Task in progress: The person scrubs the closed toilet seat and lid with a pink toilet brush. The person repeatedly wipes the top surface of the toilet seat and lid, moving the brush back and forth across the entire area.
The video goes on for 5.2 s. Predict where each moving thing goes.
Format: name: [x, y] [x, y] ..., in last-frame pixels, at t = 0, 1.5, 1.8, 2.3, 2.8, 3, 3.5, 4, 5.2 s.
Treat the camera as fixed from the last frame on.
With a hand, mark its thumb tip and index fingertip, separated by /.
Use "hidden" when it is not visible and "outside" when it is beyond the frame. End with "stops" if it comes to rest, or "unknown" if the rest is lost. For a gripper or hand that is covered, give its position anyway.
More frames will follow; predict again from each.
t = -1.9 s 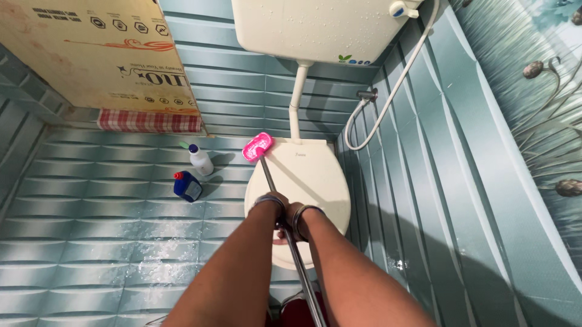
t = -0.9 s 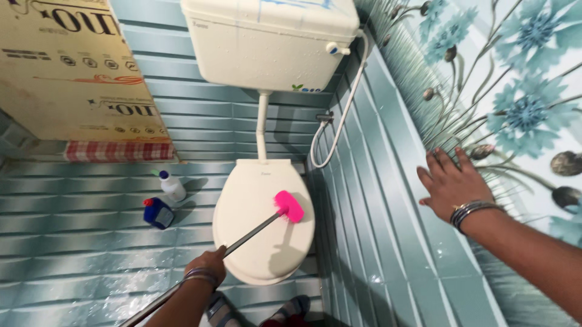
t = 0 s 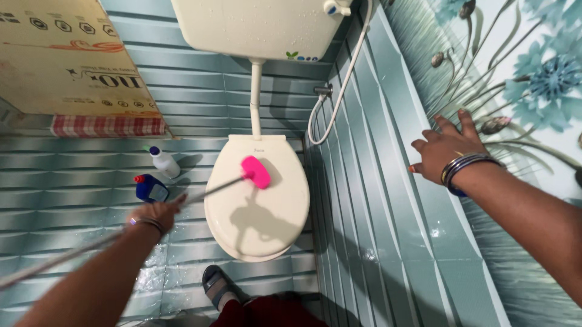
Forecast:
long-handled pink toilet brush: [206, 193] [228, 190] [241, 199] [241, 196] [241, 170] [236, 190] [244, 202] [240, 197] [230, 192]
left hand: [170, 210]/[186, 195] [192, 222]/[211, 197] [202, 221]/[225, 201] [211, 223]/[228, 202] [220, 200]/[228, 180] [198, 214]/[219, 193] [211, 233]/[226, 211] [205, 224]/[225, 202] [193, 209]/[215, 193]
right hand: [412, 167]/[418, 146] [414, 174]/[421, 158] [411, 173]/[424, 162] stops

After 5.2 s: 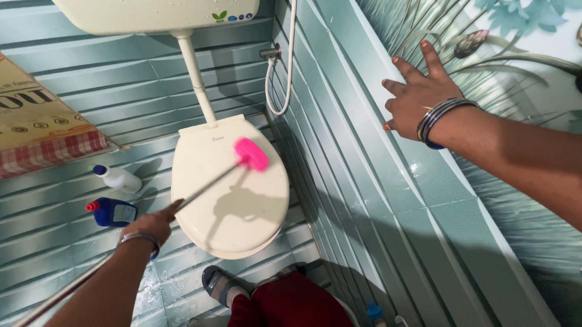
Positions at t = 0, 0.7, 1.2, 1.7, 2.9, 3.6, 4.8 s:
long-handled pink toilet brush: [198, 193] [182, 185] [157, 181] [156, 200] [178, 184] [159, 175] [202, 220]
left hand: [160, 223]/[182, 198] [148, 222]/[167, 197] [119, 215]/[133, 198] [107, 245]/[134, 219] [156, 228]/[162, 205] [147, 209]/[145, 194] [159, 249]/[170, 227]

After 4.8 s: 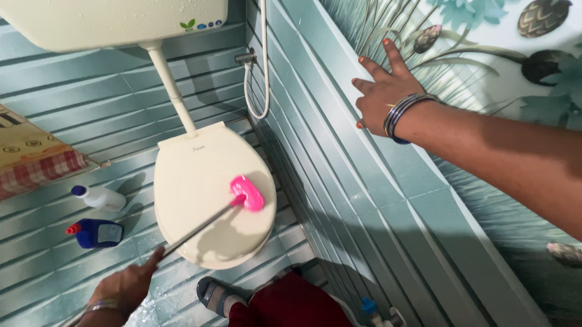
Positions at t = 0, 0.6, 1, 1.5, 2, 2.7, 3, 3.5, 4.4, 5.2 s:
long-handled pink toilet brush: [188, 235] [201, 201] [119, 217] [168, 258] [168, 258] [111, 245] [156, 255] [166, 231] [194, 215] [186, 190]
left hand: [145, 271]/[155, 247] [153, 234]/[174, 212] [98, 262]/[102, 234] [114, 313]/[136, 281] [113, 301]/[140, 270] [55, 258]/[89, 245] [106, 264]/[132, 253] [118, 250]/[139, 235] [168, 237]/[162, 238] [174, 217]/[165, 222]

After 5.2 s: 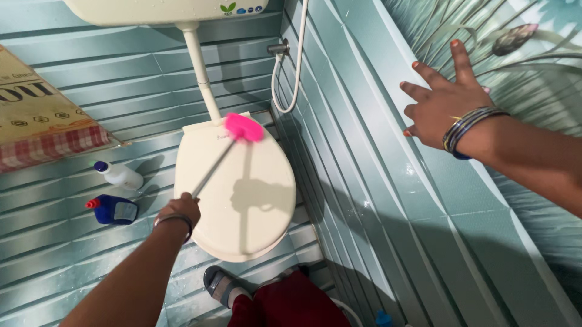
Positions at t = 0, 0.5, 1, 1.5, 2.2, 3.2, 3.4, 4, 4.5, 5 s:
long-handled pink toilet brush: [210, 173] [168, 213] [239, 216] [186, 197] [142, 209] [162, 214] [197, 218] [154, 218] [108, 222] [199, 208]
left hand: [196, 198]/[186, 202] [148, 246]/[141, 252] [221, 231]/[214, 232] [166, 224]/[159, 227] [111, 234]/[109, 233] [129, 232]/[130, 229] [165, 232]/[169, 227] [123, 232]/[127, 228] [66, 235]/[64, 228] [187, 220]/[173, 218]

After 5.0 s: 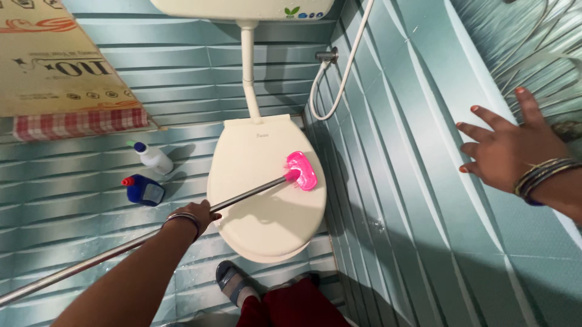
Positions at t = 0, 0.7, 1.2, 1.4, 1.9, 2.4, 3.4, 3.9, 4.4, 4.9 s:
long-handled pink toilet brush: [227, 203] [181, 186] [232, 202] [245, 222] [228, 204] [216, 195] [227, 218] [249, 245] [226, 188] [230, 241]
left hand: [215, 213]/[201, 208] [156, 222]/[162, 214] [220, 221]/[207, 230] [231, 236]/[219, 241] [215, 225]/[203, 235] [203, 225]/[191, 230] [209, 238]/[201, 247] [233, 260]/[225, 265] [210, 210]/[200, 218] [216, 247]/[201, 244]
right hand: [473, 168]/[483, 155] [474, 169]/[482, 155] [472, 168]/[481, 156] [468, 169]/[478, 153] [466, 172]/[474, 159] [465, 169]/[473, 156] [465, 177]/[473, 157] [446, 171]/[450, 158] stops

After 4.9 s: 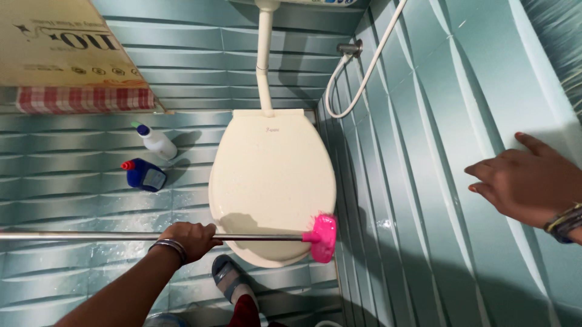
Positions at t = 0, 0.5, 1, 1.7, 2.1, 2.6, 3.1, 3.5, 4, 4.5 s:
long-handled pink toilet brush: [234, 237] [242, 177] [233, 174] [239, 173] [253, 224] [235, 185] [242, 237] [244, 175] [240, 184] [223, 198]
left hand: [219, 243]/[204, 237] [225, 207]/[213, 214] [225, 204]/[214, 213] [229, 204]/[217, 213] [245, 231]/[233, 227] [223, 201]/[209, 208] [235, 245]/[225, 241] [232, 200]/[217, 207] [220, 216]/[218, 211] [213, 214]/[200, 219]
right hand: [477, 190]/[481, 177] [482, 188]/[483, 171] [476, 188]/[480, 174] [476, 188]/[480, 173] [473, 189]/[477, 175] [469, 191]/[474, 178] [469, 186]/[474, 171] [469, 194]/[476, 181] [469, 204]/[475, 192] [374, 209]/[377, 204]

